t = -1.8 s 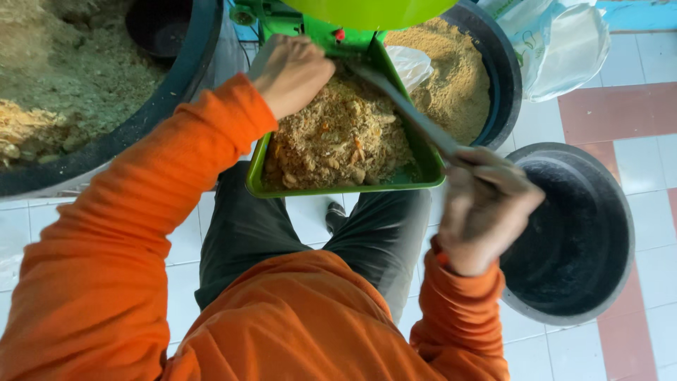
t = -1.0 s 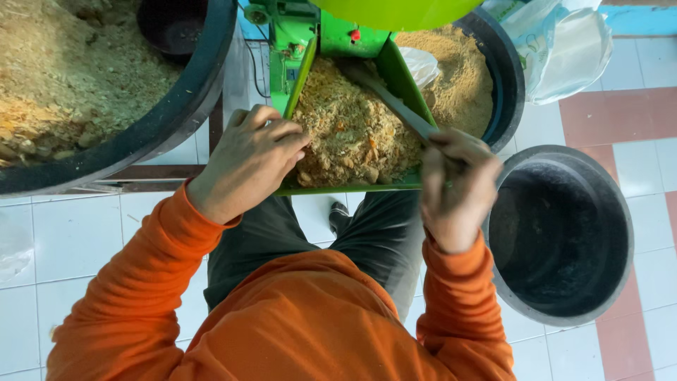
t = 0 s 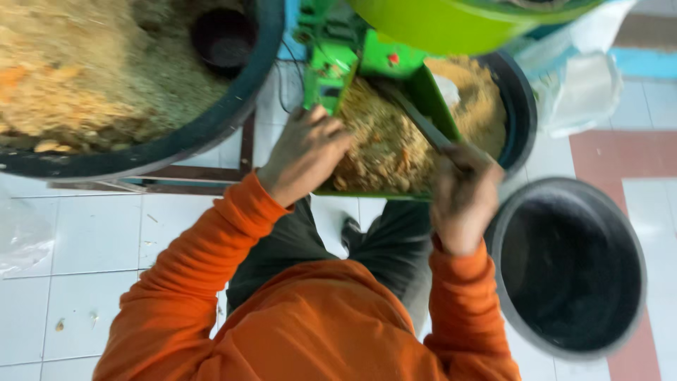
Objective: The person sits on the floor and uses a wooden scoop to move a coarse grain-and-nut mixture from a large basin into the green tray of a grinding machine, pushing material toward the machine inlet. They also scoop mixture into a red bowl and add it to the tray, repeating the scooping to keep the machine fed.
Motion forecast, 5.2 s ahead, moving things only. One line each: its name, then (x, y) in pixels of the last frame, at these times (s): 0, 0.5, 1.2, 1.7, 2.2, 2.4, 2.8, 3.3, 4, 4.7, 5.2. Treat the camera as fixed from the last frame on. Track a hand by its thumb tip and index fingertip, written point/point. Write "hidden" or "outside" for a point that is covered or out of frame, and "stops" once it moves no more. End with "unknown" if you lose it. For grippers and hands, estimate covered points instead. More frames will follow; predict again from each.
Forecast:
wooden spatula: (428, 129) (453, 147) (450, 154) (446, 140) (439, 124) (414, 127) (404, 126) (451, 143) (436, 137) (442, 137) (430, 124)
left hand: (341, 147)/(344, 141) (342, 166)/(341, 152) (340, 159)/(340, 138) (353, 149)/(346, 135) (347, 149)/(340, 139) (347, 148)/(343, 136) (349, 151)/(341, 142) (352, 151)/(344, 139) (348, 148)/(340, 142) (362, 143)/(344, 131) (357, 137)/(344, 119)
right hand: (455, 169)/(464, 165) (498, 167)/(514, 173) (482, 204)/(513, 207) (467, 174)/(488, 168) (484, 151)/(508, 150) (432, 148)/(447, 144) (422, 171)/(442, 169) (494, 177)/(516, 176) (467, 164)/(487, 165) (476, 175)/(494, 175) (470, 160)/(484, 158)

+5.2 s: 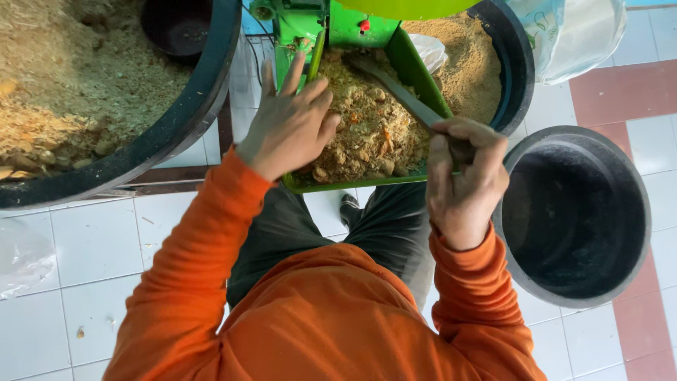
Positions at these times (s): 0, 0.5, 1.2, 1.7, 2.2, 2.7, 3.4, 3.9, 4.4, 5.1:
wooden spatula: (409, 103) (381, 109) (420, 112) (378, 106) (392, 132) (506, 148) (450, 77) (432, 55) (432, 61) (433, 68)
left hand: (338, 119)/(322, 101) (330, 141)/(322, 123) (332, 142)/(327, 117) (327, 143)/(324, 120) (318, 144)/(318, 126) (344, 130)/(345, 110) (456, 154)/(439, 140) (454, 156)/(448, 137) (453, 156)/(448, 139) (452, 162)/(446, 141)
right hand: (456, 138)/(471, 136) (401, 146)/(415, 141) (458, 146)/(475, 146) (410, 136)/(429, 131) (414, 178)/(446, 179) (597, 208)/(596, 211) (503, 79)/(491, 86) (436, 36)/(434, 44) unknown

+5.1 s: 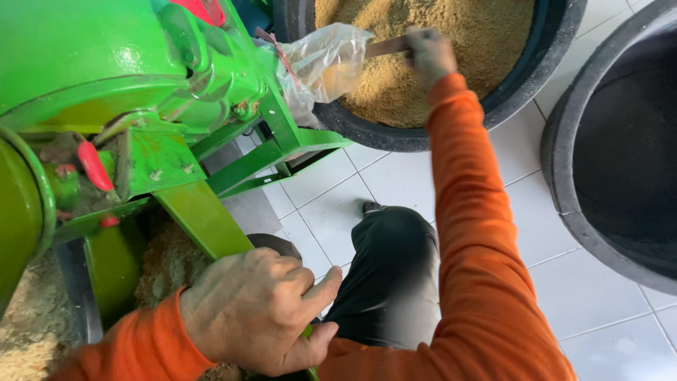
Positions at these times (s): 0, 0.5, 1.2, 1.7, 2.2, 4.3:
wooden spatula: (378, 49) (408, 44) (453, 36) (461, 39) (469, 41) (444, 88)
right hand: (405, 12)/(401, 23) (322, 50)/(323, 38) (504, 10)/(518, 6) (278, 53)/(284, 56) (505, 27)/(520, 20) (489, 62)/(499, 65)

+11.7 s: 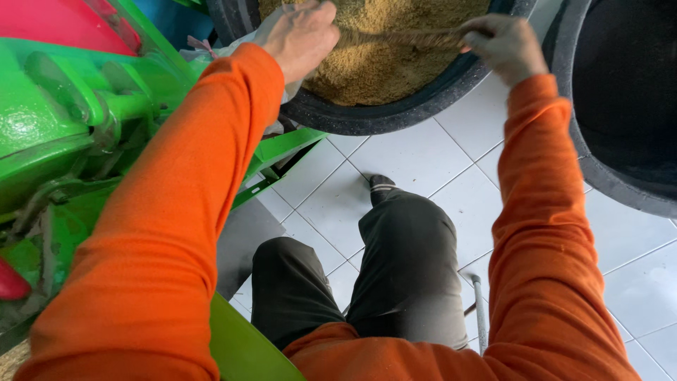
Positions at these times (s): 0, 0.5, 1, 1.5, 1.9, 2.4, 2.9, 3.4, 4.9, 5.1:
wooden spatula: (407, 37) (353, 82) (374, 28) outside outside (436, 60) (483, 78) outside outside outside
clear plastic outlet bag: (270, 42) (282, 82) stops
left hand: (325, 34)/(332, 31) (333, 53)/(369, 5) (325, 179)/(325, 116) outside outside outside outside (192, 272)/(203, 265) (182, 279)/(187, 276) (186, 295)/(187, 292)
right hand: (448, 24)/(443, 15) (375, 76)/(374, 74) (385, 32)/(391, 31) (426, 36)/(435, 17) (448, 71)/(464, 31) (448, 96)/(452, 75) (553, 225)/(568, 187) outside outside outside

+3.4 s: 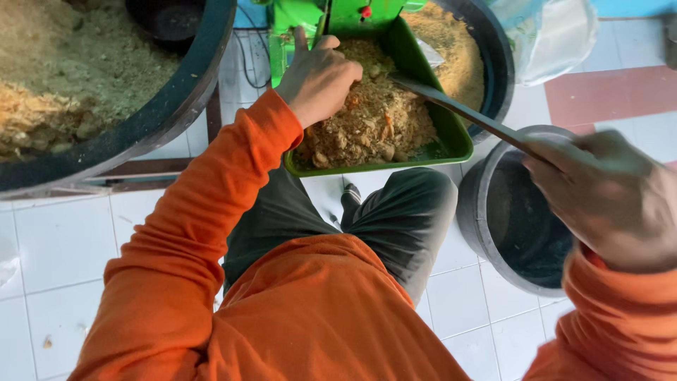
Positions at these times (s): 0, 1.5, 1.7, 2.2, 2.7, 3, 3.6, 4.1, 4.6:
wooden spatula: (481, 122) (424, 106) (397, 88) (434, 91) (411, 101) (378, 95) (411, 89) (445, 92) (397, 98)
left hand: (338, 79)/(351, 80) (331, 78)/(328, 81) (334, 85)/(326, 87) (346, 75)/(315, 92) (335, 101)/(321, 102) (324, 139)/(307, 133) (301, 131)/(293, 141) (315, 93)/(307, 101) (314, 84)/(320, 80)
right hand: (542, 172)/(542, 153) (454, 133)/(482, 140) (428, 127)/(449, 129) (487, 132)/(513, 135) (456, 125)/(481, 131) (412, 140)/(428, 144) (449, 133)/(465, 136) (497, 118)/(523, 126) (433, 135)/(452, 137)

